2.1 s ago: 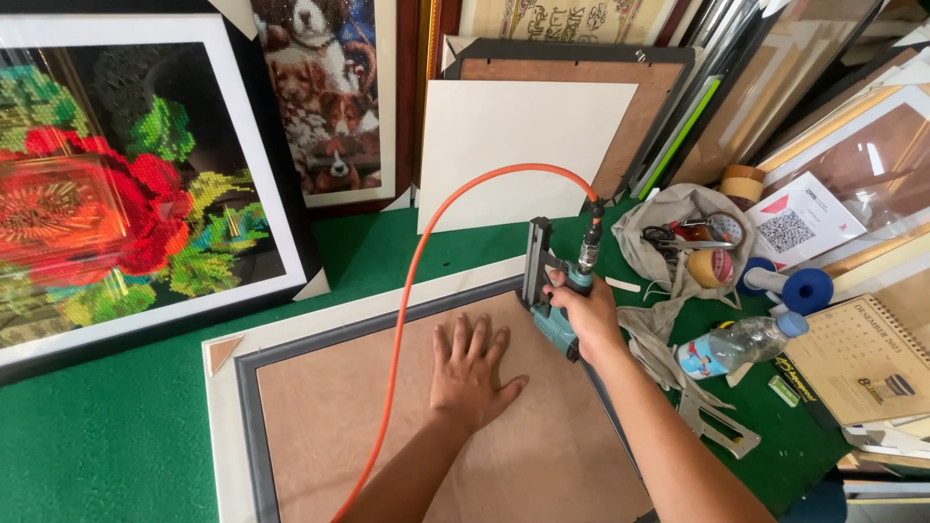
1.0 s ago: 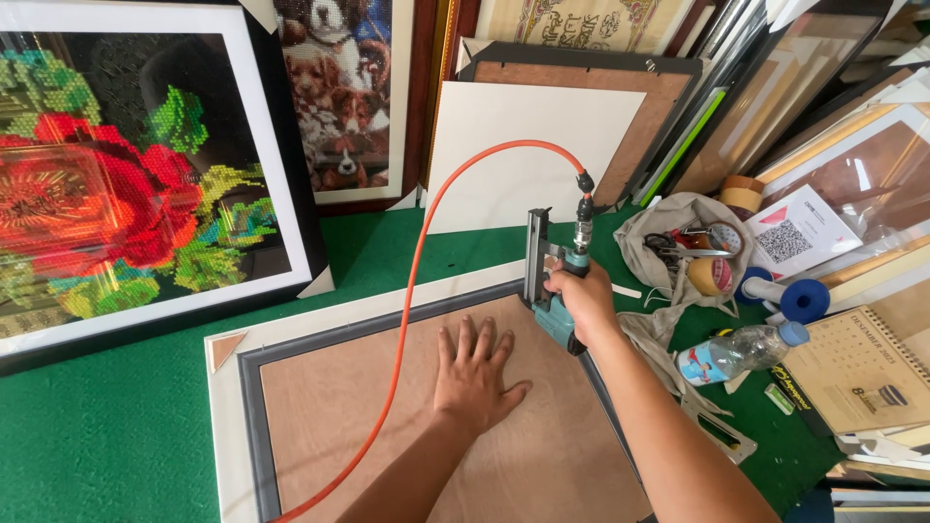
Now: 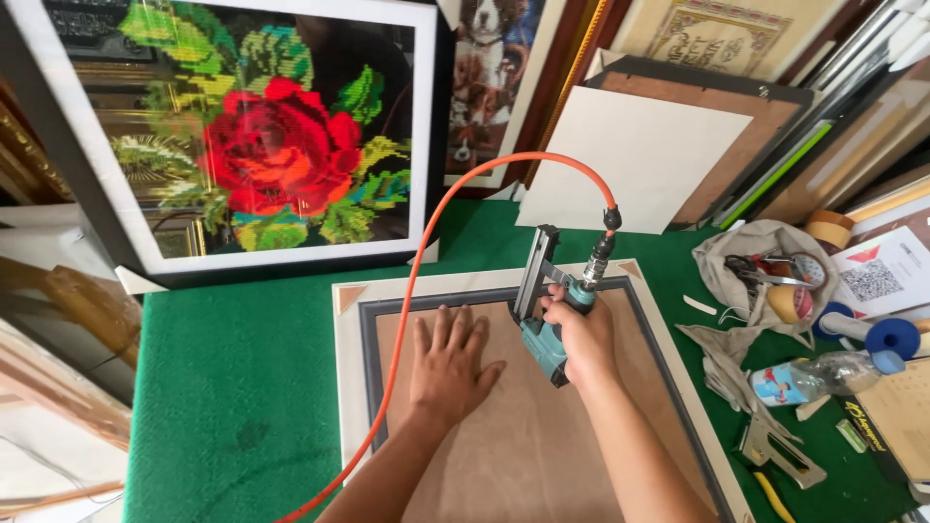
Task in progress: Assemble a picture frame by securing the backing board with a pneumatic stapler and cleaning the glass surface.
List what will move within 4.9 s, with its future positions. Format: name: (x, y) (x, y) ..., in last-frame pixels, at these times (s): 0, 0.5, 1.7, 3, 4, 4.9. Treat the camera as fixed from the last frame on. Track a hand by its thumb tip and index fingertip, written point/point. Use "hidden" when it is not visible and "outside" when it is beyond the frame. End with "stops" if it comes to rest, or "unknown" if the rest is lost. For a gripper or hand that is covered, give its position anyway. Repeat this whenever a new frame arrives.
teal pneumatic stapler: (549, 318) (536, 309) (540, 325) (396, 321) (456, 343) (425, 313)
orange coiled air hose: (421, 250) (406, 258) (412, 259) (249, 353) (244, 453) (213, 503)
left hand: (502, 370)/(484, 322) (499, 364)/(480, 321) (437, 361)/(413, 322) (376, 366)/(319, 325) (388, 387)/(320, 346) (396, 378)/(339, 335)
right hand: (546, 313)/(552, 302) (533, 307)/(538, 294) (531, 317)/(536, 298) (382, 306)/(392, 287) (448, 353)/(453, 339) (428, 324)/(422, 310)

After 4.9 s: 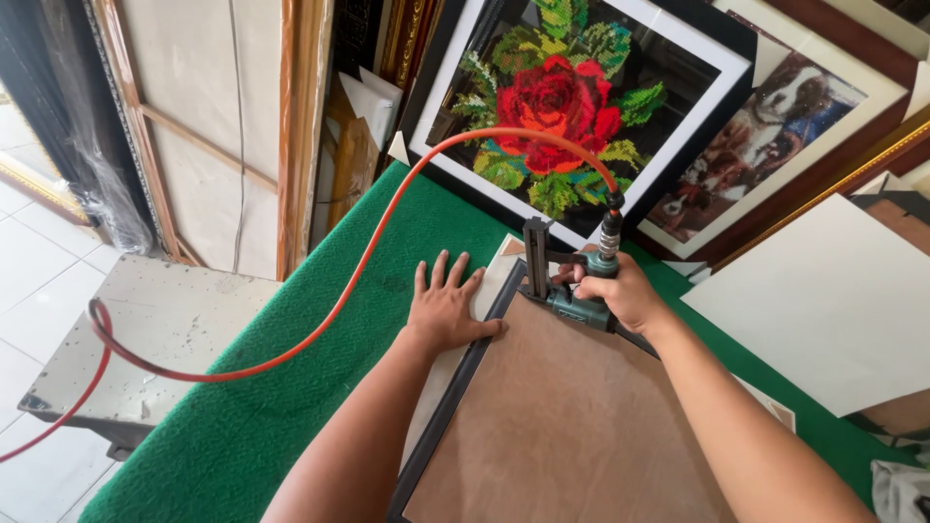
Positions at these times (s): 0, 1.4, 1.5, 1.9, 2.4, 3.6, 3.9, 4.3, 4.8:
teal pneumatic stapler: (573, 286) (567, 296) (574, 306) (571, 412) (514, 482) (508, 488) (494, 493) (288, 415) outside
orange coiled air hose: (341, 302) (322, 283) (320, 302) (280, 403) (197, 497) (134, 508) outside outside hidden
left hand: (506, 328)/(483, 271) (509, 329)/(486, 272) (509, 330)/(484, 271) (463, 423)/(419, 349) (439, 475)/(417, 387) (438, 484)/(415, 388) (312, 465)/(280, 397) outside unknown
right hand: (568, 296)/(570, 282) (561, 303)/(561, 288) (577, 309)/(577, 292) (571, 411)/(578, 398) (524, 475)/(532, 460) (515, 478)/(517, 452) (510, 488)/(507, 461) (348, 417)/(339, 415) outside

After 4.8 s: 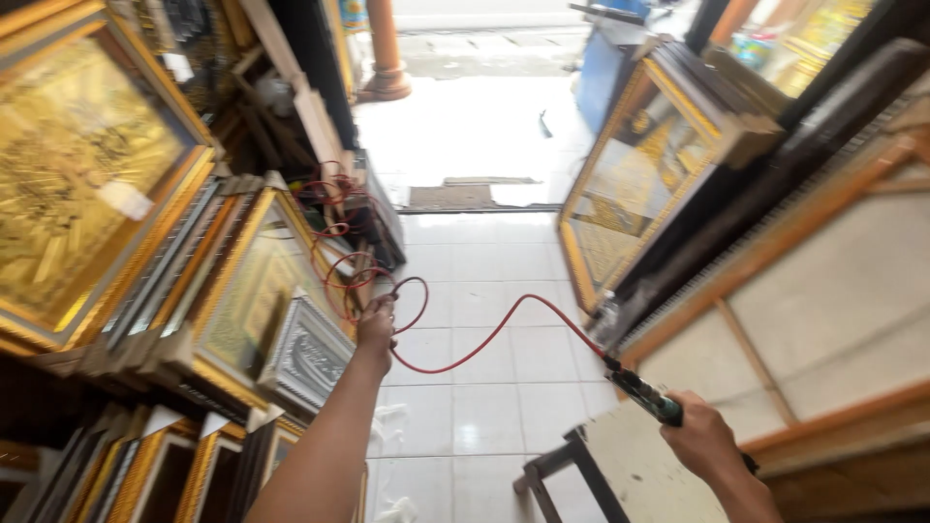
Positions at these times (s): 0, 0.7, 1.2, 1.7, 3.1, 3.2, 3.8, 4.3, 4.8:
teal pneumatic stapler: (661, 405) (469, 238) (391, 112) (355, 80) (294, 161) (294, 167) (302, 153) (302, 153) hidden
orange coiled air hose: (385, 298) (377, 216) (320, 79) (304, 135) (336, 193) (337, 195) (326, 171) (334, 188) (334, 188)
left hand: (389, 300)/(394, 298) (375, 206)/(381, 202) outside (267, 125)/(274, 121) (317, 197)/(320, 201) (329, 196)/(329, 196) (332, 201)/(333, 203) (345, 215)/(345, 221) (373, 241)/(372, 245)
right hand: (673, 429)/(656, 406) (487, 246)/(484, 252) (395, 124)/(396, 122) (358, 86)/(351, 82) (306, 158)/(299, 169) (310, 166)/(301, 174) (304, 147)/(301, 155) (364, 218)/(364, 223) (379, 248)/(382, 253)

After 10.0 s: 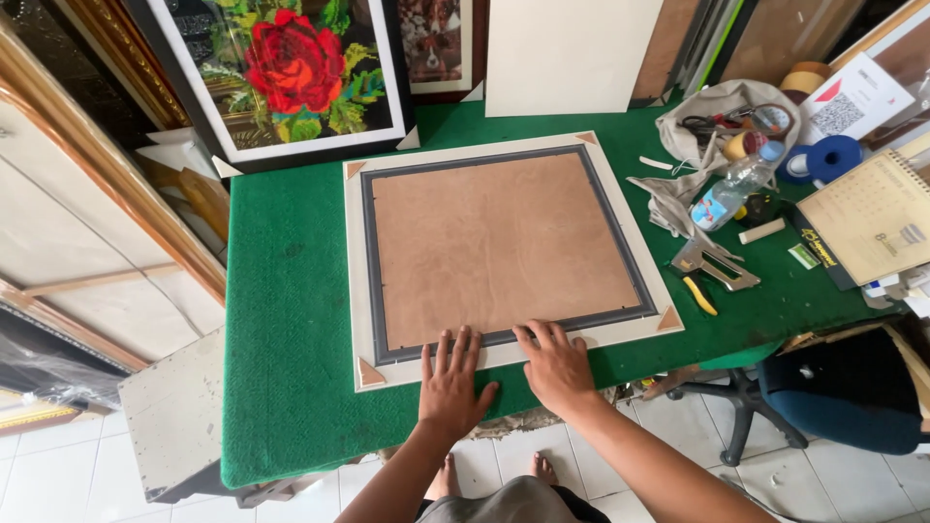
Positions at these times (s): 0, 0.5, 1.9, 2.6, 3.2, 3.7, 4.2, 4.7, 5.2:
left hand: (497, 383)/(477, 332) (477, 384)/(458, 337) (389, 317)/(376, 288) (383, 300)/(381, 285) (380, 220)/(364, 192) (385, 220)/(373, 193) (391, 198)/(385, 178) (381, 188)/(382, 172) (480, 212)/(469, 174)
right hand: (529, 362)/(516, 327) (519, 343)/(511, 332) (425, 325)/(423, 316) (417, 301)/(418, 302) (403, 219)/(401, 207) (405, 204)/(401, 202) (412, 208)/(402, 203) (409, 219)/(402, 204) (491, 172)/(480, 163)

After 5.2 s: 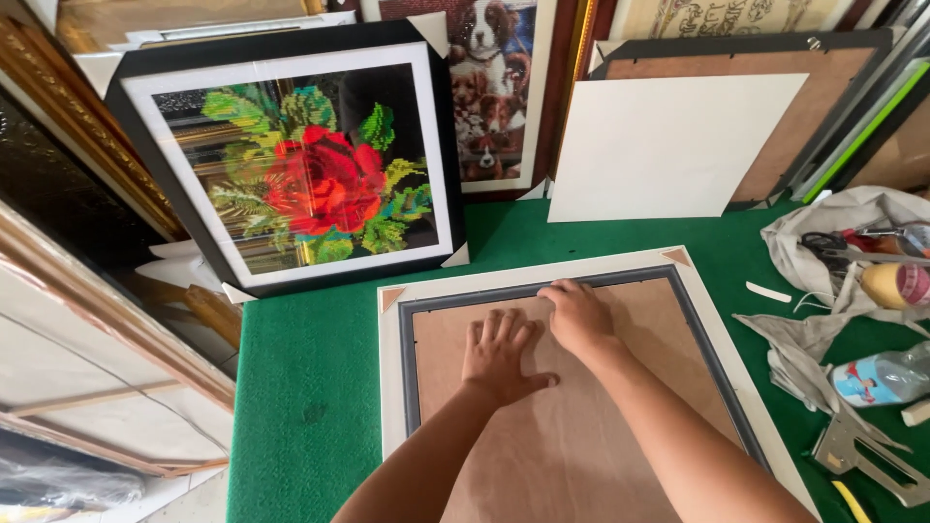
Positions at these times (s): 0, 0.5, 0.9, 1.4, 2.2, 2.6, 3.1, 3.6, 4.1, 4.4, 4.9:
white picture frame with brown backing board: (574, 407) (574, 407) (574, 407) (574, 407) (574, 407) (574, 407) (574, 407) (574, 407) (574, 407) (567, 422) (588, 452)
left hand: (552, 383)/(535, 327) (558, 382)/(533, 332) (648, 387)/(637, 334) (652, 387)/(641, 333) (699, 423)/(688, 363) (716, 454)/(711, 394) outside/(747, 511) outside/(751, 515) (491, 463)/(484, 473) (404, 428)/(367, 435) (383, 442)/(360, 462)
right hand: (558, 311)/(543, 296) (585, 320)/(568, 301) (660, 301)/(638, 284) (674, 306)/(652, 285) (702, 352)/(688, 330) (773, 414)/(750, 388) outside/(760, 490) outside/(752, 505) (723, 451)/(712, 428) (713, 385)/(717, 368) (773, 385)/(775, 379)

